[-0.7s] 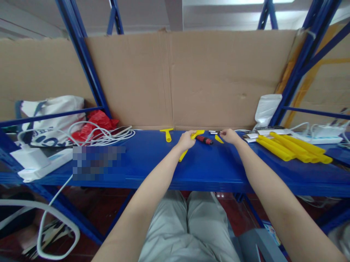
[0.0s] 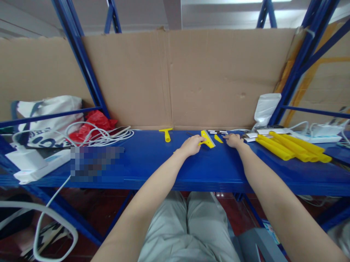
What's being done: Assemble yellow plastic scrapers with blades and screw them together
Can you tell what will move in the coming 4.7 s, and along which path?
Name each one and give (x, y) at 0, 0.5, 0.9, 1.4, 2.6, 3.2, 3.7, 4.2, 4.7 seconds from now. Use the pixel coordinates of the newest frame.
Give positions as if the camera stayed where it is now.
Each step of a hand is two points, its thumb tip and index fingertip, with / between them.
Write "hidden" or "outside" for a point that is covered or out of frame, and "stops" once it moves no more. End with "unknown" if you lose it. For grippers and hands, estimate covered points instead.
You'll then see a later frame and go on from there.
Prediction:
yellow plastic scraper: (201, 143) (201, 144) (201, 144) (200, 143) (196, 137) (196, 136) (196, 137) (191, 140) (192, 141)
left hand: (200, 145)/(206, 142) (200, 146)/(207, 143) (200, 146)/(207, 143) (198, 145)/(205, 142) (195, 139)/(200, 134) (192, 143)/(200, 133) (193, 144)/(203, 133) (190, 145)/(198, 135) (190, 146)/(198, 137)
right hand: (226, 139)/(222, 136) (227, 139)/(223, 136) (225, 137)/(223, 136) (225, 139)/(223, 139) (203, 135)/(203, 134) (205, 133)/(204, 135) (205, 133)/(204, 135) (229, 137)/(225, 134) (229, 139)/(225, 135)

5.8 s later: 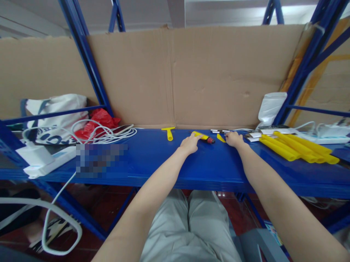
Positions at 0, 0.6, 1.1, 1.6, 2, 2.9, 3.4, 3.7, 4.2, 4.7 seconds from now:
red and black screwdriver: (206, 139) (206, 139) (206, 139) (206, 139) (206, 139) (206, 139) (206, 139) (206, 139) (205, 138) (211, 127)
left hand: (194, 145)/(202, 136) (193, 145)/(202, 136) (193, 145)/(202, 136) (194, 144)/(204, 134) (202, 140)/(204, 124) (204, 141)/(205, 127) (204, 141)/(205, 127) (203, 138)/(201, 125) (194, 137)/(190, 128) (195, 141)/(193, 131)
right hand: (227, 138)/(224, 137) (225, 138)/(223, 138) (225, 138)/(223, 141) (226, 138)/(223, 140) (222, 131)/(219, 130) (207, 129)/(210, 126) (206, 128)/(209, 126) (205, 130)/(208, 127) (209, 141)/(213, 142) (216, 124)/(217, 125)

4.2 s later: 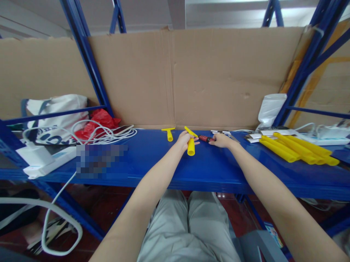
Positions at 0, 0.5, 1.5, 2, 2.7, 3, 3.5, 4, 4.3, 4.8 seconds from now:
red and black screwdriver: (205, 139) (212, 128) (215, 124) stops
left hand: (194, 138)/(190, 128) (195, 141)/(193, 132) stops
right hand: (209, 142)/(213, 143) (216, 125)/(217, 125) (225, 114)/(225, 119) (226, 114)/(225, 119) (226, 113)/(226, 119) (226, 114)/(226, 119) (227, 113)/(225, 118) (227, 114)/(226, 119) stops

